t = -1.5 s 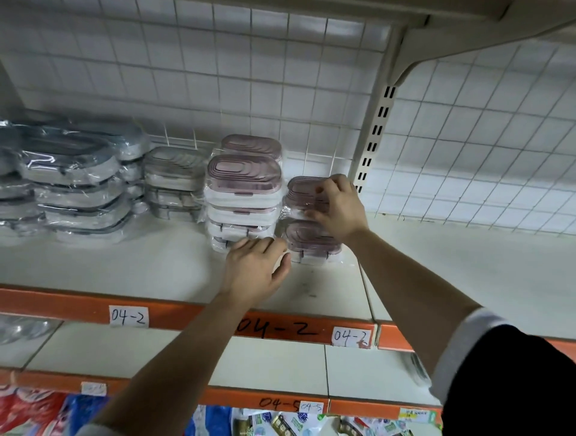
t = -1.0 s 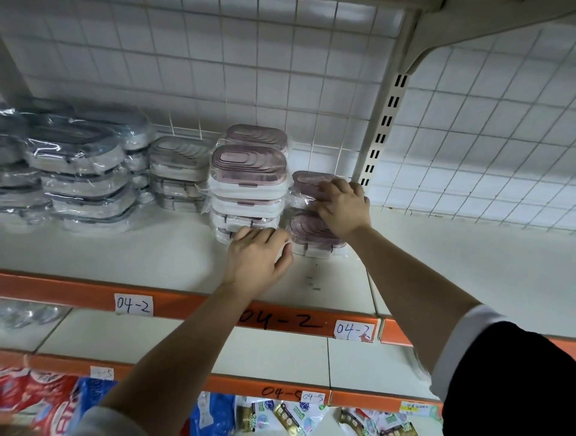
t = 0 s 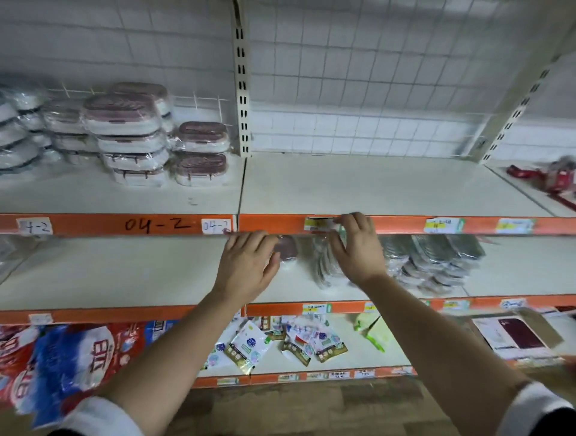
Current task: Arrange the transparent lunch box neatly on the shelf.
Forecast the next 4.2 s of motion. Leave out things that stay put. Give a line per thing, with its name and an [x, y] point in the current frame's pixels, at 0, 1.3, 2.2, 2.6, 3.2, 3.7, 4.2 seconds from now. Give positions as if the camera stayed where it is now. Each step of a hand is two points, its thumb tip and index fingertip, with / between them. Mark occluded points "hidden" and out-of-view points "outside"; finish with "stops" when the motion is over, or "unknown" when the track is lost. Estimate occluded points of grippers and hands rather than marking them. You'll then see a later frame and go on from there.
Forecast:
small pink lunch box: [285, 249] [286, 249] [292, 286] [287, 297] [230, 215] [224, 192] [202, 157]
transparent lunch box: hidden [351, 243] [358, 268] [365, 276] [309, 212] [284, 186] [282, 180]
left hand: [274, 251]/[272, 243] [296, 262]/[290, 248] [299, 302]/[288, 298] [297, 320]/[280, 309] [229, 235]/[220, 208] [224, 203]/[215, 188] [209, 168]/[192, 149]
right hand: [336, 235]/[337, 227] [338, 249]/[346, 245] [353, 281]/[361, 271] [362, 297]/[370, 281] [306, 225]/[315, 213] [289, 195]/[290, 189] [271, 185]/[289, 180]

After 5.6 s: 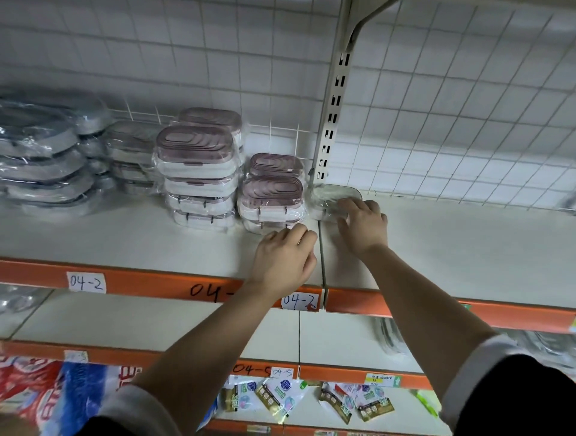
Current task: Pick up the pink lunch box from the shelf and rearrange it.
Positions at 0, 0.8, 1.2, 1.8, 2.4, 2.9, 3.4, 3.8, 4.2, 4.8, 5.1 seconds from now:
transparent lunch box: hidden [422, 319] [422, 319] [422, 319] [427, 317] [457, 376] [488, 407] [503, 412] [538, 433] [558, 371] [492, 295]
transparent lunch box: hidden hidden hidden hidden hidden [424, 319] [420, 317] [427, 336] [442, 391] [420, 361] [368, 289]
left hand: [305, 249]/[304, 244] [326, 246]/[307, 253] [438, 332]/[408, 335] [413, 367]/[404, 360] [389, 351]/[386, 342] [408, 345]/[408, 329] [434, 338]/[415, 319] [432, 360]/[419, 348] [454, 430]/[434, 407] [440, 404]/[412, 371] [374, 322]/[359, 295]
right hand: [342, 219]/[341, 202] [435, 269]/[434, 252] [538, 361]/[533, 346] [456, 368]/[455, 347] [414, 331]/[430, 322] [453, 395]/[462, 385] [481, 425]/[493, 416] [497, 432]/[509, 422] outside [573, 420]/outside [501, 330]/[507, 308]

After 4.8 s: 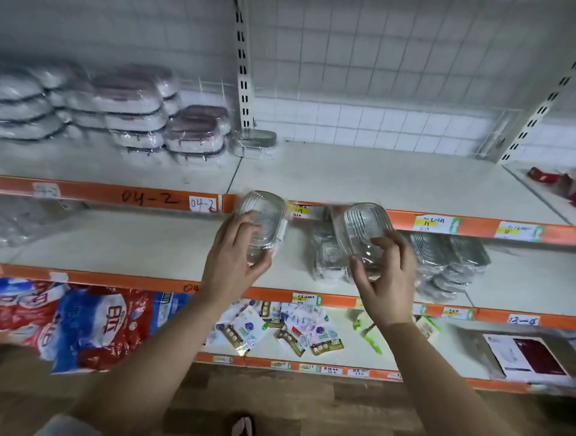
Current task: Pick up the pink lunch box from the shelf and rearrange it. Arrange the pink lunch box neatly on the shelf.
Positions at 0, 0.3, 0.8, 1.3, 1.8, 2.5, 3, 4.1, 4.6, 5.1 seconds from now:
transparent lunch box: [365, 234] [335, 189] [315, 172] [318, 170] [284, 136] [253, 127] stops
transparent lunch box: [261, 223] [240, 185] [244, 165] [253, 161] stops
left hand: [270, 249]/[258, 232] [241, 207]/[233, 188] [243, 178]/[241, 163] [238, 168]/[254, 155] [248, 161]/[249, 147] [245, 166]/[248, 157] [261, 156]/[263, 153] [342, 276]/[338, 261] [345, 266]/[336, 248] [338, 267]/[329, 261]
right hand: [356, 255]/[372, 243] [325, 205]/[339, 195] [318, 183]/[319, 173] [311, 173]/[325, 164] [275, 142]/[289, 130] [251, 126]/[251, 120] [287, 147]/[290, 142] [374, 275]/[377, 262] [370, 250]/[383, 236] [374, 248]/[381, 246]

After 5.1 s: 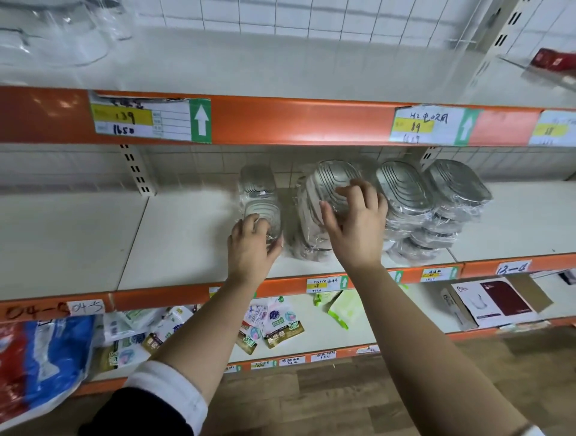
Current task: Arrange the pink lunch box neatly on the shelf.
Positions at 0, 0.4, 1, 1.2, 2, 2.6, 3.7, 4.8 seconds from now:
transparent lunch box: [263, 221] [263, 246] [235, 266] [174, 176] [96, 41] outside outside outside
transparent lunch box: [338, 188] [358, 225] [472, 204] [462, 109] [250, 35] [208, 20] outside outside
left hand: [276, 241]/[263, 233] [275, 282]/[259, 267] [264, 344]/[227, 299] [197, 261]/[166, 218] [118, 69]/[72, 22] outside outside outside
right hand: [326, 203]/[338, 197] [343, 249]/[357, 238] [435, 268]/[438, 236] [418, 186]/[434, 154] [280, 76]/[266, 47] [185, 35]/[231, 34] outside outside

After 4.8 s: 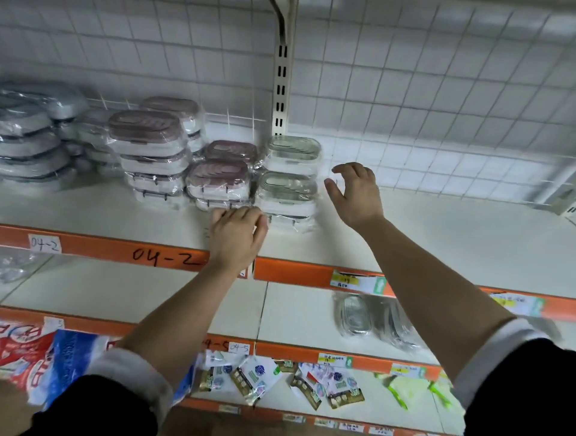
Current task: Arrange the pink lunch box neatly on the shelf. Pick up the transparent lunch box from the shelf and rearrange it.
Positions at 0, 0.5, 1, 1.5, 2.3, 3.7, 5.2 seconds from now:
transparent lunch box: [355, 315] [355, 315] [355, 315] [359, 317] [359, 328] [358, 252] [297, 177]
transparent lunch box: hidden [426, 315] [426, 315] [426, 315] [443, 339] [465, 275] [396, 232]
left hand: [261, 216]/[256, 226] [378, 307]/[370, 303] [417, 376]/[402, 360] [377, 338]/[370, 319] [376, 353]/[365, 336] [362, 270]/[357, 248] [294, 183]/[294, 168]
right hand: [329, 180]/[335, 172] [462, 291]/[462, 278] [464, 380]/[463, 361] [423, 336]/[431, 318] [433, 356]/[445, 349] [468, 288]/[463, 270] [387, 243]/[404, 241]

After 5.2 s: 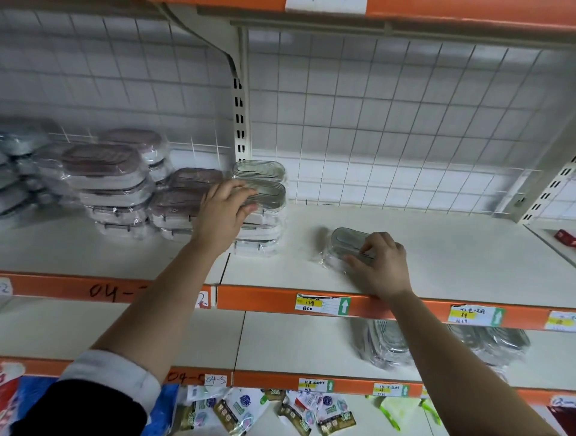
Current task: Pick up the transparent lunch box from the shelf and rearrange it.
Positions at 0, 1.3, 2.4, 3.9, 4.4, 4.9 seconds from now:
transparent lunch box: [352, 249] [246, 159] [271, 172] stops
transparent lunch box: [392, 338] [392, 338] [392, 338] [401, 353] [435, 405] [411, 334]
transparent lunch box: [456, 331] [456, 331] [456, 331] [473, 348] [566, 418] [553, 361]
left hand: [252, 207]/[252, 192] [232, 234]/[230, 241] [442, 383]/[431, 380] [413, 373]/[392, 358] outside/[423, 409] [430, 364]/[395, 334]
right hand: [348, 260]/[364, 256] [248, 156]/[254, 152] [515, 346]/[511, 331] [459, 364]/[473, 358] outside/[559, 419] [554, 384]/[558, 355]

